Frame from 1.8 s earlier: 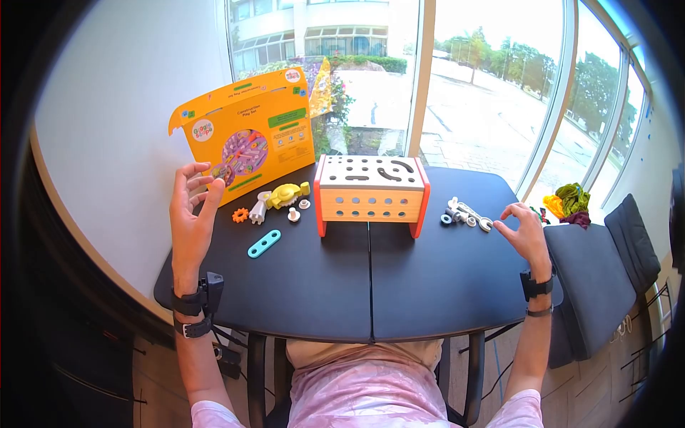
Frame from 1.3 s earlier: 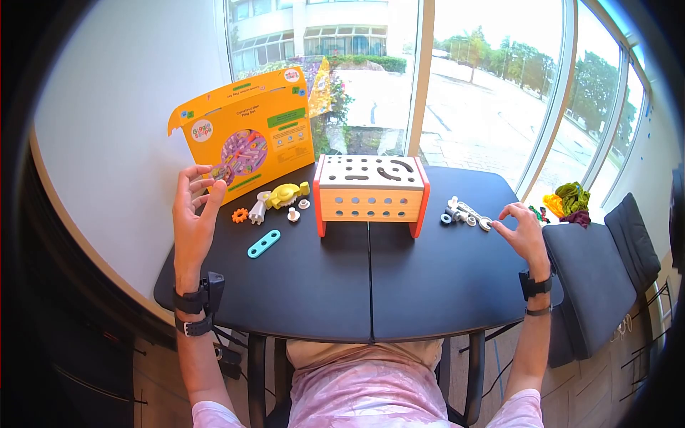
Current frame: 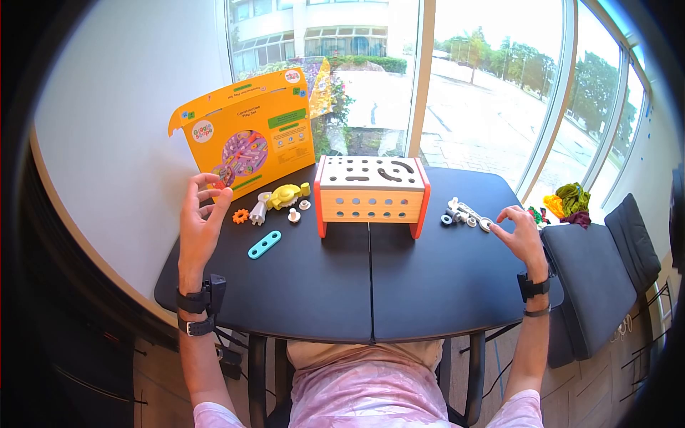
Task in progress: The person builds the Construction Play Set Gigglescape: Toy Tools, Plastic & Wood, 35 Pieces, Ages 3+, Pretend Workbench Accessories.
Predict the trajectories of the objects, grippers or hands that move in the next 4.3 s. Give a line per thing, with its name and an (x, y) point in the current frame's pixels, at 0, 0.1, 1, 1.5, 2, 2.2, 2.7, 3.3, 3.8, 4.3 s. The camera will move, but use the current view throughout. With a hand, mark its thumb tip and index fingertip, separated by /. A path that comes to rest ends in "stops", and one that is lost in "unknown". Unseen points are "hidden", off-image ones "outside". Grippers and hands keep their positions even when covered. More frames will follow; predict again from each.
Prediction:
wooden toy toolbox with red ends: (372, 196) (372, 196) (374, 197) (375, 194) (375, 201) (376, 202) (375, 204) (375, 204) (387, 206) (405, 209)
left hand: (229, 192)/(219, 181) (232, 193)/(222, 183) (326, 250)/(321, 216) (321, 218)/(316, 196) (319, 192)/(318, 179) (320, 185)/(318, 176) (318, 183)/(317, 178) (314, 185)/(311, 179) (328, 199)/(333, 199) (352, 200)/(354, 201)
right hand: (493, 226)/(503, 224) (492, 226)/(502, 223) (412, 241)/(423, 211) (433, 218)/(436, 196) (432, 196)/(432, 190) (430, 189)/(431, 188) (428, 184)/(428, 184) (441, 186)/(439, 188) (437, 207)/(437, 201) (458, 209)/(458, 210)

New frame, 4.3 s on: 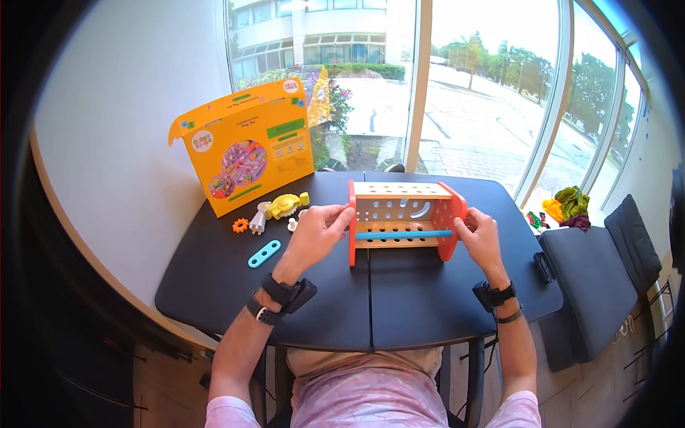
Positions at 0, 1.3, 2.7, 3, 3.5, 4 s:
white toy wrench: hidden (475, 224) (465, 281) (455, 281) (436, 281) (408, 285)
white toy nut: (305, 214) (305, 214) (308, 217) (325, 239) (331, 260) (360, 281)
left hand: (350, 211)/(353, 212) (304, 229)/(302, 210) (302, 220)/(301, 218) (324, 239)/(320, 235) (333, 265)/(328, 255) (361, 283)/(362, 263)
right hand: (456, 218)/(456, 219) (486, 233)/(479, 225) (470, 289)/(466, 280) (459, 289)/(455, 281) (444, 292)/(438, 278) (431, 293)/(420, 278)

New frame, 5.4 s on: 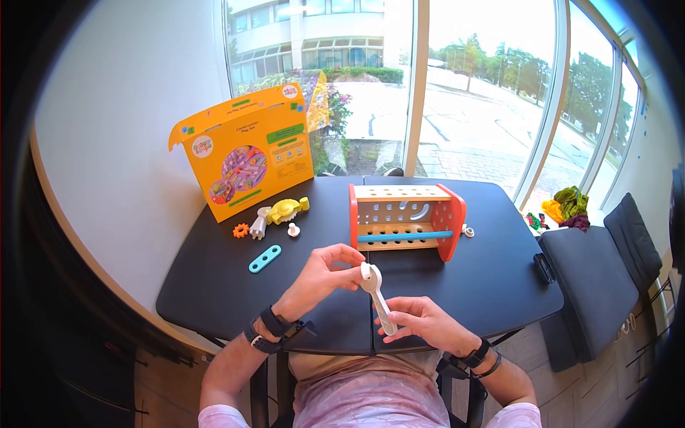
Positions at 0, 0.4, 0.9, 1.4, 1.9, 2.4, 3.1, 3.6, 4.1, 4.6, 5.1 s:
white toy wrench: (379, 300) (378, 304) (387, 301) (385, 302) (384, 272) (368, 246) (364, 244) stops
white toy nut: (366, 272) (364, 275) (358, 268) (366, 280) (371, 253) hidden hidden hidden hidden hidden hidden
white toy bolt: (293, 229) (293, 229) (293, 229) (293, 229) (293, 229) (293, 229) (295, 229) (329, 230) (341, 228) (343, 225) (344, 224)
left hand: (366, 269)/(365, 263) (364, 276)/(364, 266) (354, 269)/(357, 262) (360, 282)/(362, 274) (336, 258)/(335, 253) (297, 241)/(297, 239) (294, 231)/(288, 226) (334, 232)/(326, 230) (339, 237)/(339, 222) (340, 232)/(338, 220) (347, 230)/(347, 221)
right hand: (389, 313)/(375, 310) (390, 315)/(372, 314) (404, 309)/(387, 309) (401, 309)/(384, 309) (397, 278)/(384, 273) (370, 248)/(365, 247) (365, 257)/(359, 246) (367, 253)/(361, 246) stops

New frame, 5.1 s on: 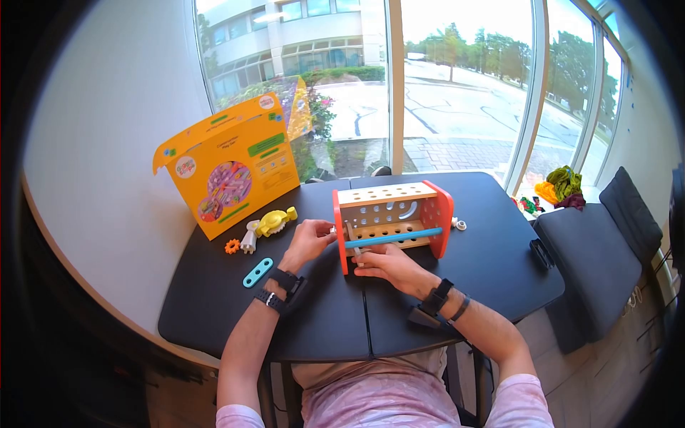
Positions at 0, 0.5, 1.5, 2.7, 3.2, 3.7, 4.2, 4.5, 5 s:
white toy wrench: (355, 246) (353, 241) (351, 238) hidden (351, 241) (352, 242) (375, 274) (441, 221) (461, 192)
left hand: (336, 236)/(336, 227) (333, 233)/(338, 228) (331, 223)/(326, 210) (334, 232)/(329, 219) (334, 229)/(330, 219) (334, 230)/(326, 221) (331, 227)/(324, 217) (327, 204)/(325, 194) (332, 217)/(332, 198)

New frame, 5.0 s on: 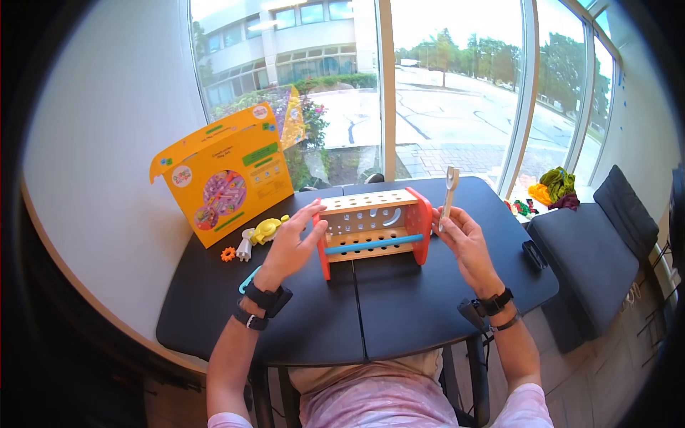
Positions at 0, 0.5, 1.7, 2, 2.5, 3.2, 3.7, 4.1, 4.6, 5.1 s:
wooden toy toolbox with red ends: (374, 229) (359, 232) stops
white toy wrench: (448, 197) (438, 200) (343, 262) (347, 266) (361, 273) (362, 277) (377, 287) (388, 290) (370, 258) (372, 247)
gray toy nut: hidden (423, 232) (426, 234) (428, 244) (392, 263) (389, 266) (391, 274) (393, 261) (368, 233) (369, 226)
gray toy bolt: hidden hidden hidden hidden (423, 232) (423, 232) (423, 232) (423, 232) (430, 226) (439, 204)
left hand: (323, 225)/(323, 206) (307, 226)/(308, 207) (331, 276)/(338, 264) (331, 280)/(340, 260) (343, 288)/(357, 262) (348, 296)/(362, 268) (367, 308)/(376, 281) (385, 302)/(401, 285) (369, 263)/(381, 257) (371, 251)/(381, 246)
right hand: (446, 218)/(437, 210) (436, 223)/(428, 213) (431, 239)/(427, 234) (432, 246)/(433, 243) (401, 263)/(394, 268) (400, 266)/(388, 270) (404, 262)/(399, 278) (423, 234)/(425, 271) (432, 226)/(436, 221) (435, 202)/(437, 201)

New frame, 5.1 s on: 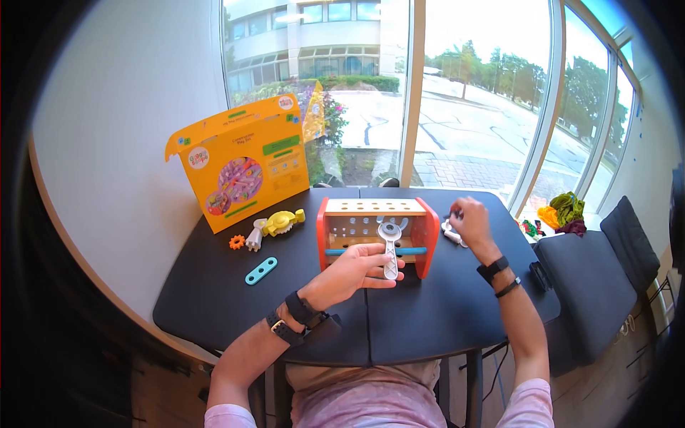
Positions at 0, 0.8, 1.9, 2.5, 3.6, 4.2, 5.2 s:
white toy wrench: (391, 251) (392, 237) (391, 231) stops
gray toy bolt: (457, 215) (390, 195) (388, 199) stops
left hand: (390, 255)/(399, 252) (391, 237)/(398, 242) (389, 228)/(395, 231) stops
right hand: (454, 213)/(455, 213) (394, 187)/(388, 183) (390, 199)/(383, 193) (380, 197)/(394, 193) (378, 192)/(392, 192) (378, 197)/(397, 195) (378, 196)/(396, 197)

